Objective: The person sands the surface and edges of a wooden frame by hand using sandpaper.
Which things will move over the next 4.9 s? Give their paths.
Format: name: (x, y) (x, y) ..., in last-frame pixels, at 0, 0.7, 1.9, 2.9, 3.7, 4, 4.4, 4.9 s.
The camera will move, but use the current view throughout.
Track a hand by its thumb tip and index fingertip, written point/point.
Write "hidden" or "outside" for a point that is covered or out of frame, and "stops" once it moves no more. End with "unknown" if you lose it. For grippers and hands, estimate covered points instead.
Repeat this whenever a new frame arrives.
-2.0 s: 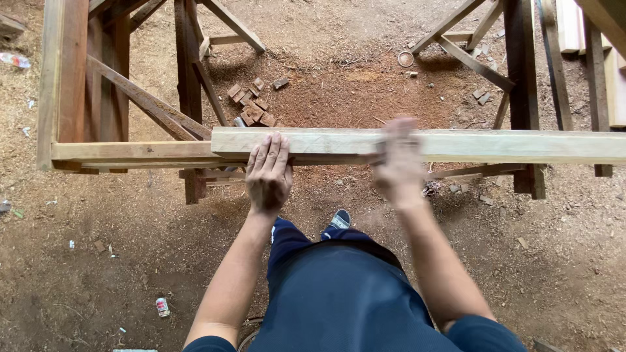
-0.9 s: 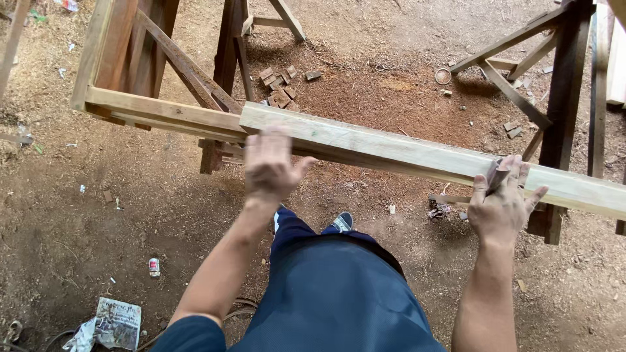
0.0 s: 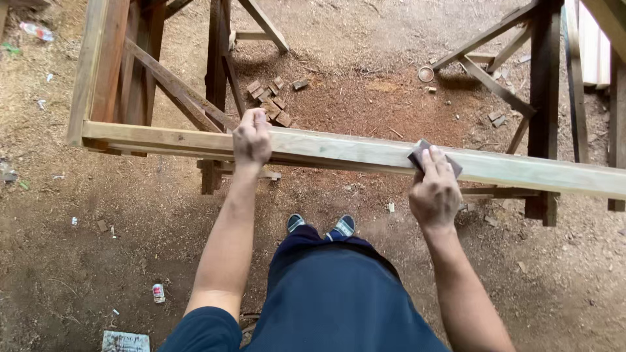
long wooden plank: (450, 164) (441, 147) (444, 144) (413, 142) (408, 141) (408, 136) (407, 140) (404, 140)
folded sandpaper: (432, 159) (411, 150) (394, 123) (280, 116) (321, 120) (340, 120) (289, 121) (256, 117)
left hand: (257, 114)/(264, 115) (264, 109)/(264, 102) (241, 129)/(253, 123) (237, 134)/(237, 117) (238, 134)/(206, 129) (235, 132)/(205, 125) stops
right hand: (414, 156)/(422, 147) (408, 145)/(403, 143) (387, 126)/(374, 117) (284, 115)/(294, 109) (321, 118)/(329, 114) (338, 118)/(351, 113) (286, 117)/(298, 111) (258, 117)/(273, 110)

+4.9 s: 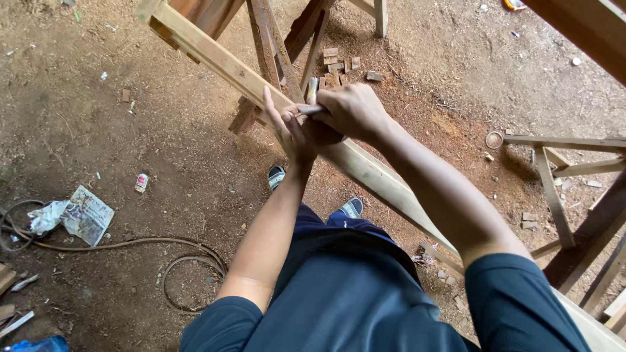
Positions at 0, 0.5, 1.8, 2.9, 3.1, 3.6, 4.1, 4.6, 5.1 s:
long wooden plank: (430, 221) (447, 227) (481, 240) (473, 242) (459, 235) (465, 241) (494, 244) (496, 255) (487, 250)
folded sandpaper: (313, 111) (416, 180) (426, 180) (435, 195) (350, 130) (419, 179) (531, 249) (526, 263) (518, 262)
left hand: (283, 114)/(263, 88) (283, 108)/(280, 84) (308, 97)/(313, 103) (302, 99)/(310, 103) (290, 103)/(302, 98) (305, 97)/(308, 102) (400, 181)/(400, 151) (407, 201)/(418, 186) (417, 195)/(399, 130)
right hand: (315, 112)/(332, 114) (409, 180)/(420, 176) (422, 174)/(434, 177) (433, 190)/(446, 194) (355, 132)/(363, 135) (414, 177)/(427, 180) (528, 239)/(532, 232) (528, 255)/(536, 254) (525, 257)/(534, 252)

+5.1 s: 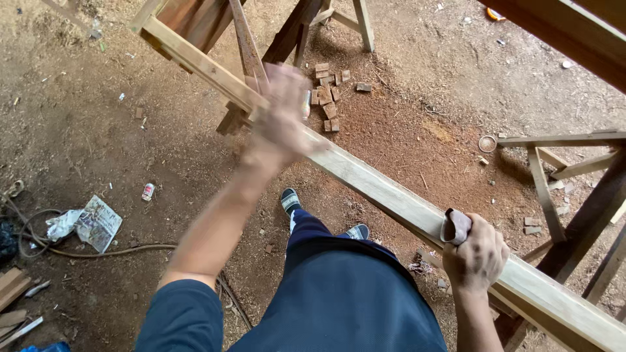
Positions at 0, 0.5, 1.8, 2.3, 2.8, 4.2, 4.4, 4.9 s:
long wooden plank: (425, 217) (431, 220) (373, 67) (420, 61) (517, 148) (396, 179) (401, 181) (425, 198)
folded sandpaper: (455, 227) outside hidden hidden hidden (565, 286) (480, 296) (530, 285)
left hand: (333, 154)/(305, 92) (391, 191)/(402, 183) (390, 84)/(343, 16) (410, 92)/(389, 2) (441, 132)/(437, 91) (378, 172)/(388, 166) (381, 172)/(390, 165) (366, 176)/(381, 148)
right hand: (458, 220)/(470, 217) outside/(587, 338) unknown

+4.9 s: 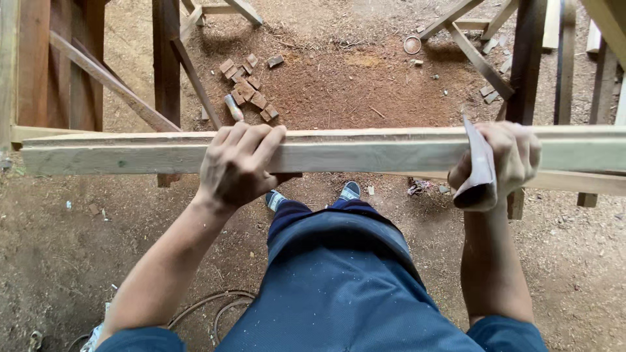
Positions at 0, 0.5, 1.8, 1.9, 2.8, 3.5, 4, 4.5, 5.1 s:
long wooden plank: (347, 152) (375, 161) (311, 163) (305, 160) (317, 167) (332, 162) (340, 160) (349, 167) (355, 150)
folded sandpaper: (476, 171) (441, 168) (289, 131) (217, 155) (298, 161) (341, 166) (261, 154) (339, 162) (510, 166)
left hand: (289, 163)/(281, 131) (320, 175)/(308, 130) (156, 136)/(157, 135) (154, 140)/(157, 133) (174, 157)/(151, 144) (166, 152)/(163, 136) (225, 161)/(212, 118) (264, 190)/(257, 119) (322, 183)/(333, 116)
right hand: (476, 149)/(473, 131) (439, 149)/(437, 137) (293, 138)/(304, 137) (239, 167)/(224, 122) (283, 147)/(290, 124) (315, 141)/(330, 143) (252, 148)/(266, 126) (329, 162)/(338, 143) (485, 153)/(502, 142)

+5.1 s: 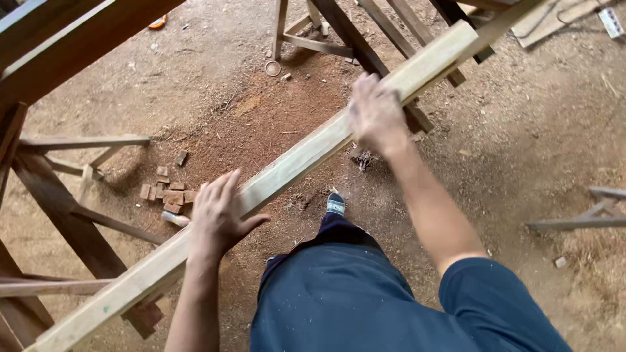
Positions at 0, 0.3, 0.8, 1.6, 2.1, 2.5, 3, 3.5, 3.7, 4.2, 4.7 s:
long wooden plank: (274, 178) (266, 178) (263, 173) (273, 175) (272, 170) (268, 173) (261, 177) (257, 186) (252, 182) (251, 187) (260, 182)
folded sandpaper: (377, 103) (327, 130) (397, 65) (410, 58) (417, 42) (371, 83) (396, 70) (350, 78) (359, 71) (369, 73) (346, 110)
left hand: (272, 221)/(237, 169) (298, 180)/(278, 137) (304, 184)/(292, 139) (339, 135)/(332, 97) (355, 122)/(327, 103) (356, 122)/(325, 91) (267, 199)/(234, 175) (250, 189)/(223, 176) (268, 195)/(232, 164) (271, 214)/(255, 172) (251, 209)/(247, 175)
right hand: (353, 108)/(358, 92) (307, 137)/(313, 120) (385, 69)/(387, 72) (378, 74)/(374, 59) (397, 41)/(397, 50) (356, 90)/(353, 71) (376, 95)/(383, 67) (336, 87)/(351, 74) (341, 85)/(355, 72) (348, 85)/(363, 75) (330, 123)/(327, 111)

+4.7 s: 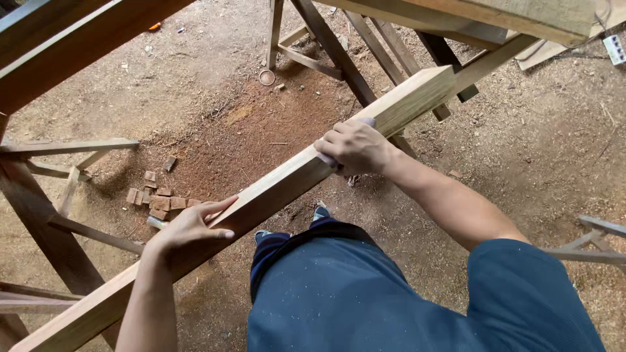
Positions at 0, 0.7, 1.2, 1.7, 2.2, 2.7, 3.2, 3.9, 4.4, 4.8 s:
long wooden plank: (245, 210) (247, 215) (235, 216) (225, 224) (232, 210) (247, 197) (263, 186) (251, 195) stops
folded sandpaper: (342, 145) (344, 148) (316, 158) (329, 157) (413, 87) (408, 81) (425, 66) (403, 81) (395, 90) (429, 68)
left hand: (233, 239)/(233, 198) (243, 243)/(219, 224) (257, 221)/(244, 188) (276, 211)/(246, 176) (294, 203)/(255, 161) (360, 143)/(331, 128) (367, 136)/(342, 111) (366, 133)/(344, 117) (354, 127)/(339, 99) (344, 160)/(302, 141)
right hand: (325, 156)/(323, 145) (332, 183)/(326, 144) (282, 169)/(290, 152) (306, 159)/(297, 148) (379, 92)/(382, 65) (383, 92)/(380, 63) (390, 74)/(388, 52) (376, 94)/(374, 70) (355, 118)/(346, 90) (399, 75)/(403, 47)

